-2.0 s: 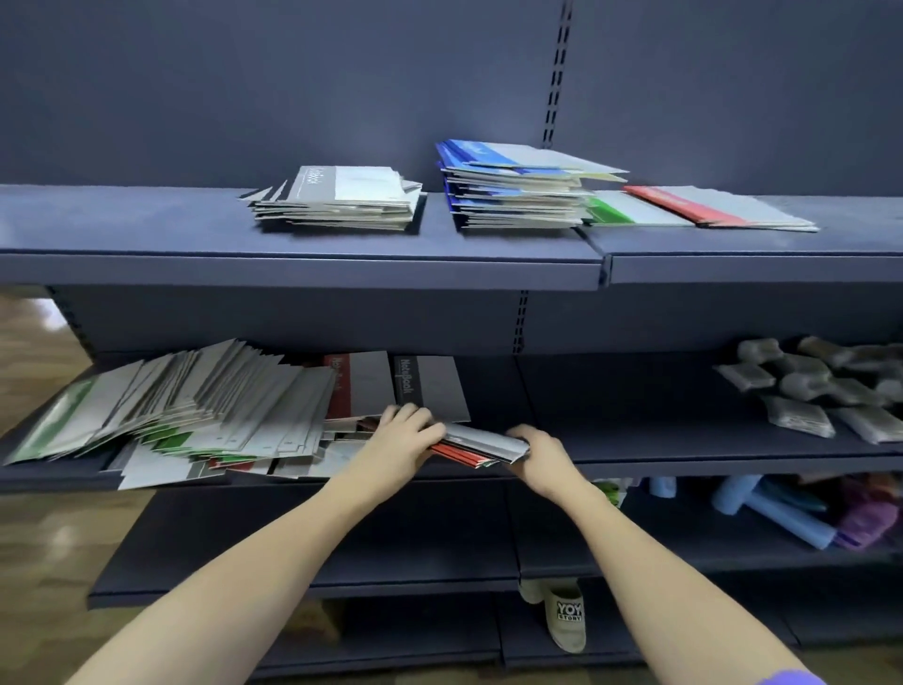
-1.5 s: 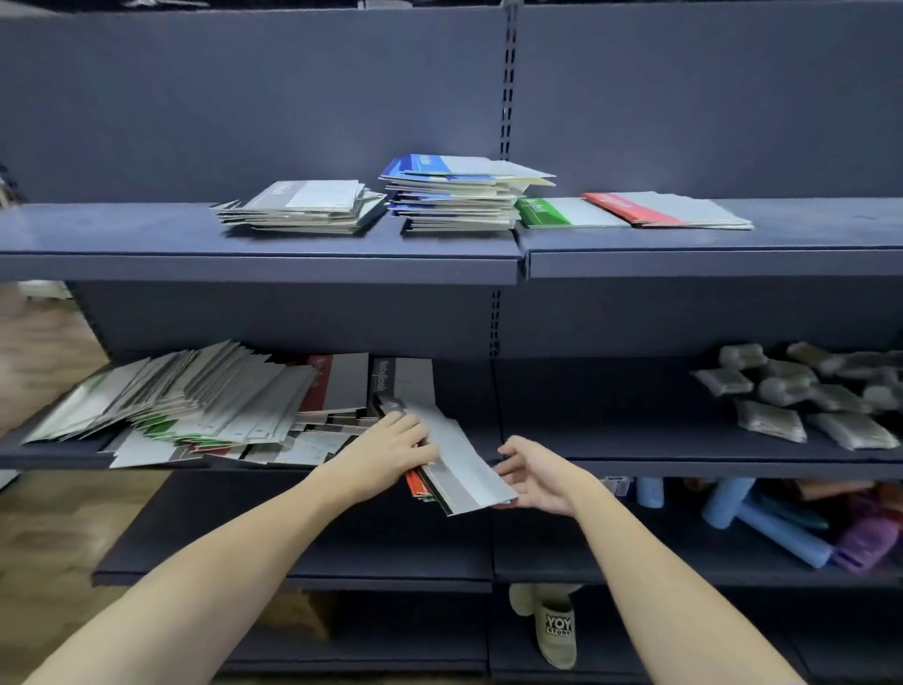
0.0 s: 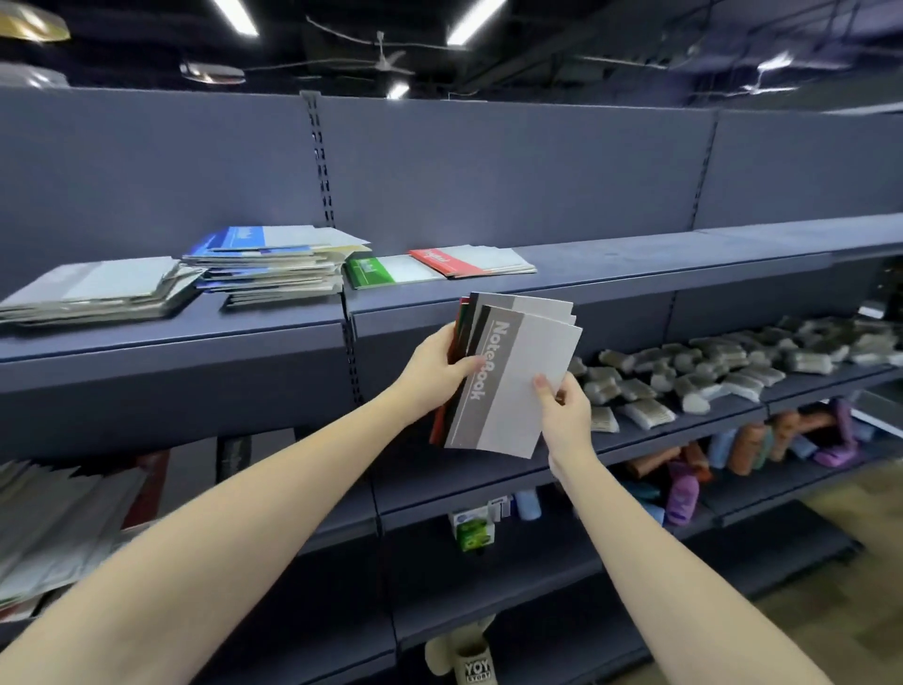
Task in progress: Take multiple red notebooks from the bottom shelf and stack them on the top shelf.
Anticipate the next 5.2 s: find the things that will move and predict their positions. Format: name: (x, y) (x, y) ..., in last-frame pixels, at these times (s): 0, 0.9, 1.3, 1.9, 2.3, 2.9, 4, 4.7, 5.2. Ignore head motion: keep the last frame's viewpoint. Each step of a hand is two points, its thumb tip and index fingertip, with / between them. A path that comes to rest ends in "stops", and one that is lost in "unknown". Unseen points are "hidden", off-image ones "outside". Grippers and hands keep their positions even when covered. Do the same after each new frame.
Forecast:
gray and white notebook: (515, 381) (288, 219) (84, 231) (93, 264) (76, 282) hidden hidden hidden hidden
gray and white notebook: (525, 304) (209, 195) (14, 227) outside outside (76, 259) (86, 269) stops
red and white notebook: (444, 403) (241, 268) outside outside outside outside (48, 206) (370, 211) (464, 246)
red and white notebook: hidden hidden hidden hidden hidden hidden hidden (279, 189) (389, 203)
green and white notebook: hidden hidden hidden outside outside outside (27, 248) (339, 236) (336, 166)
left hand: (481, 356)/(478, 331) (221, 190)/(225, 206) (13, 202)/(23, 220) outside outside outside (12, 192)/(28, 194) (309, 182)/(308, 180) (364, 184)/(360, 184)
right hand: (539, 375)/(535, 374) (328, 212)/(354, 215) (153, 223)/(167, 212) (151, 248)/(169, 237) outside/(22, 248) (114, 243)/(133, 246) (82, 176)/(114, 206) (389, 210)/(411, 227) (492, 238)/(492, 236)

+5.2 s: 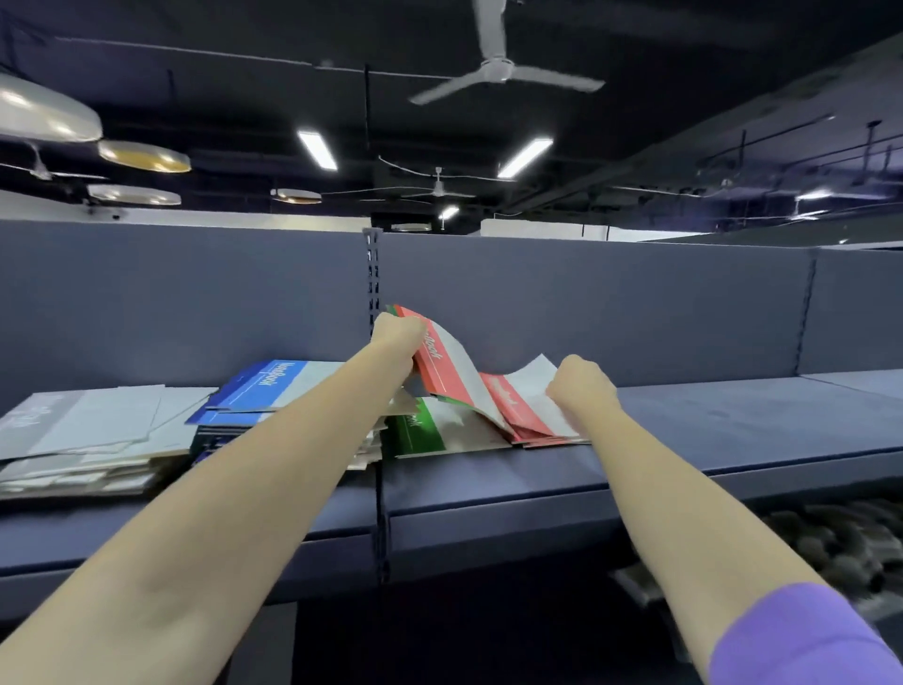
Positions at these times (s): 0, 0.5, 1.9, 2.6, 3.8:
red and white notebook: (533, 401) (549, 423) hidden hidden hidden
red and white notebook: (454, 371) (464, 371) (571, 416) (571, 416) hidden
green and white notebook: (391, 311) (397, 325) (487, 385) (453, 415) (449, 436)
red and white notebook: hidden hidden (415, 353) (388, 331) (529, 404)
left hand: (419, 326)/(415, 326) (420, 340)/(406, 342) (395, 311)/(390, 312) (349, 295)/(340, 292) (479, 410)/(482, 416)
right hand: (567, 390)/(566, 388) (485, 359)/(523, 373) (499, 385)/(530, 389) (470, 397)/(492, 393) (565, 396)/(562, 396)

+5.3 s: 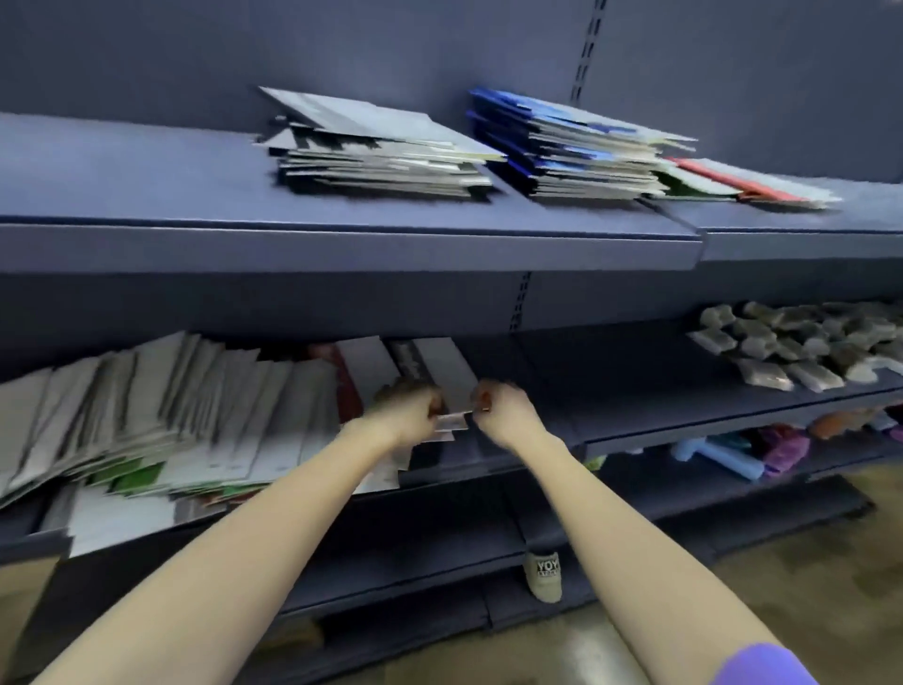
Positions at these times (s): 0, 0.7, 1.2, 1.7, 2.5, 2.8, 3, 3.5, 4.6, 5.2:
red and white notebook: hidden hidden hidden hidden hidden hidden hidden (343, 372) (393, 361) (513, 387)
gray and white notebook: (435, 374) (446, 374) (489, 382) (455, 388) (468, 393) (475, 378) (462, 356) (431, 406) (509, 379) (473, 363)
red and white notebook: (357, 373) (350, 380) (407, 399) (371, 406) (381, 402) (390, 407) (410, 415) (422, 461) hidden hidden
left hand: (429, 415)/(436, 410) (375, 437)/(382, 407) (391, 437)/(405, 416) (338, 450)/(327, 423) (377, 452)/(376, 428) (381, 461)/(383, 441) (400, 473)/(401, 446) (420, 467)/(392, 405) (406, 393)/(409, 366) (438, 405)/(430, 382)
right hand: (480, 414)/(473, 402) (424, 413)/(440, 398) (481, 415)/(469, 384) (423, 432)/(419, 400) (467, 429)/(478, 416) (492, 413)/(492, 395) (483, 397)/(485, 392) (452, 441)/(453, 442) (531, 431)/(517, 406) (523, 413)/(514, 404)

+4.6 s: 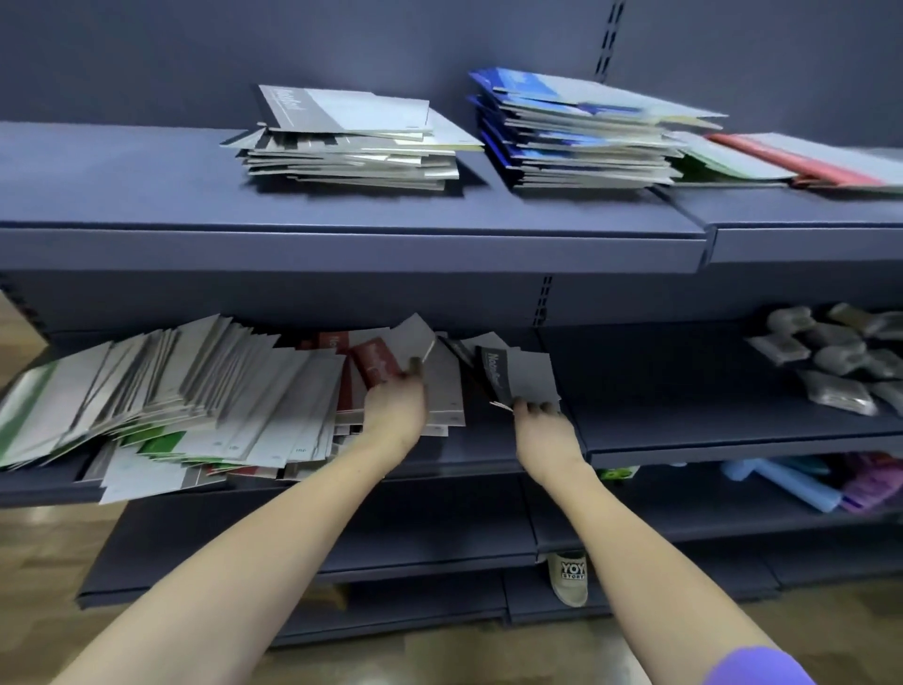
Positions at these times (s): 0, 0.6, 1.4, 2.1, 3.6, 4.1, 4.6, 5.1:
red and white notebook: (395, 353) (520, 387) (496, 391) (505, 395) (529, 438) (530, 484) (550, 559) (707, 527)
red and white notebook: hidden hidden hidden hidden (480, 420) (479, 446) (485, 511) (642, 461)
gray and white notebook: (518, 379) (482, 360) hidden hidden hidden hidden hidden hidden
gray and white notebook: hidden hidden hidden hidden hidden hidden (530, 434) (744, 403)
left hand: (403, 386)/(411, 359) (441, 399)/(437, 376) (529, 437)/(510, 427) (496, 453)/(487, 417) (473, 471)/(475, 452) (481, 490)/(455, 463) (510, 525)/(495, 499) (650, 503)/(634, 510)
right hand: (537, 435)/(526, 407) (529, 416)/(523, 405) (551, 426)/(532, 415) (557, 413)/(554, 414) (550, 439)/(552, 439) (544, 482)/(559, 479) (566, 561)/(564, 534) (715, 518)/(716, 508)

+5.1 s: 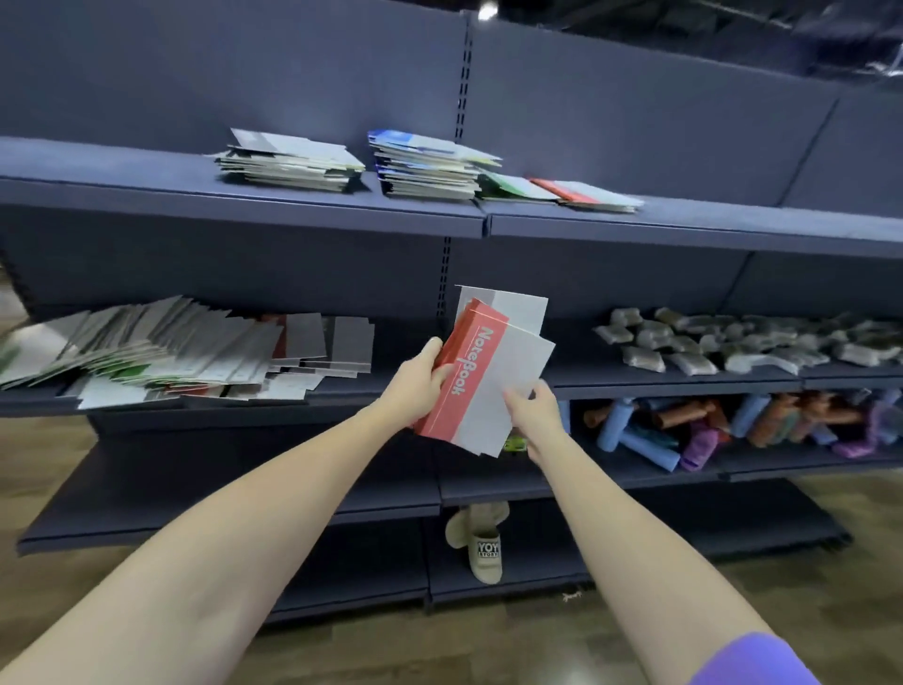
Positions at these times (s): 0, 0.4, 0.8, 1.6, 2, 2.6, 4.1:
red and white notebook: (490, 381) (508, 287) (495, 246) (547, 183) (580, 183) (575, 196) hidden
red and white notebook: (454, 346) (447, 245) (447, 211) (486, 166) (480, 149) (480, 159) (569, 195)
gray and white notebook: (505, 306) (524, 181) (511, 133) (515, 61) (519, 60) (531, 89) (519, 101)
left hand: (450, 360)/(443, 367) (469, 240)/(459, 247) (462, 183)/(460, 189) (471, 91)/(469, 96) (484, 76)/(484, 81) (506, 97)/(502, 100) (497, 120)/(491, 114)
right hand: (503, 386)/(509, 386) (533, 291)/(535, 287) (524, 253)/(536, 257) (587, 187)/(585, 189) (615, 165)/(623, 161) (607, 185)/(597, 182) (614, 182)/(617, 169)

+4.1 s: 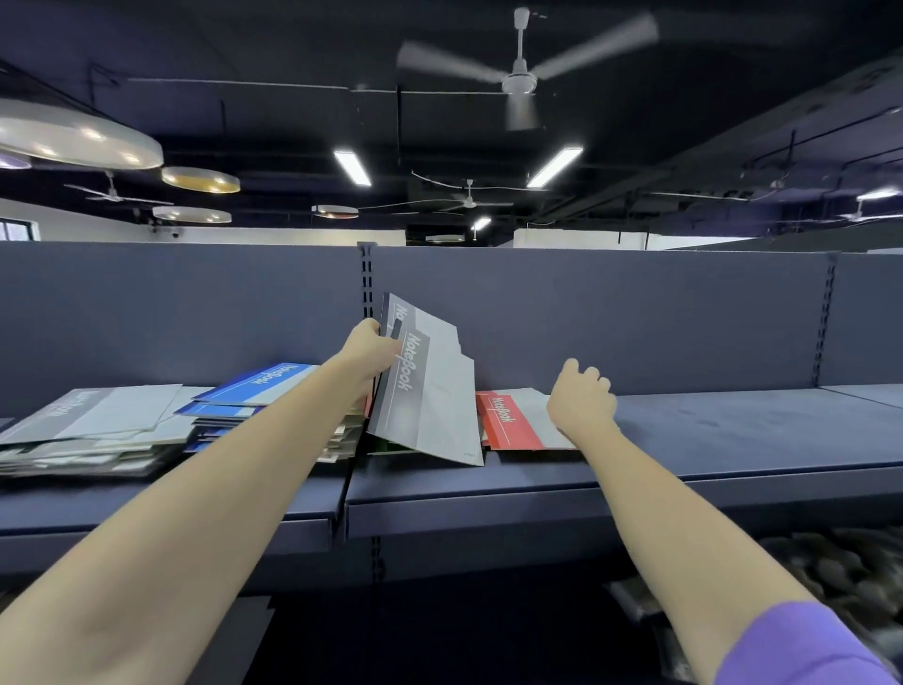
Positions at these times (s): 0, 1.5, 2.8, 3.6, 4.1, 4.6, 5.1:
gray and white notebook: (427, 395) (102, 397) (89, 408) hidden hidden hidden hidden
gray and white notebook: (420, 325) outside outside (2, 394) (27, 410) (25, 417) (80, 414)
red and white notebook: hidden outside outside outside outside outside (45, 337)
left hand: (393, 349)/(389, 342) outside outside outside outside outside outside
right hand: (569, 401)/(571, 383) (133, 369)/(152, 360) (87, 376)/(91, 399) (99, 392)/(92, 390) (89, 396)/(71, 407) (61, 404)/(63, 413) (92, 310)/(112, 320)

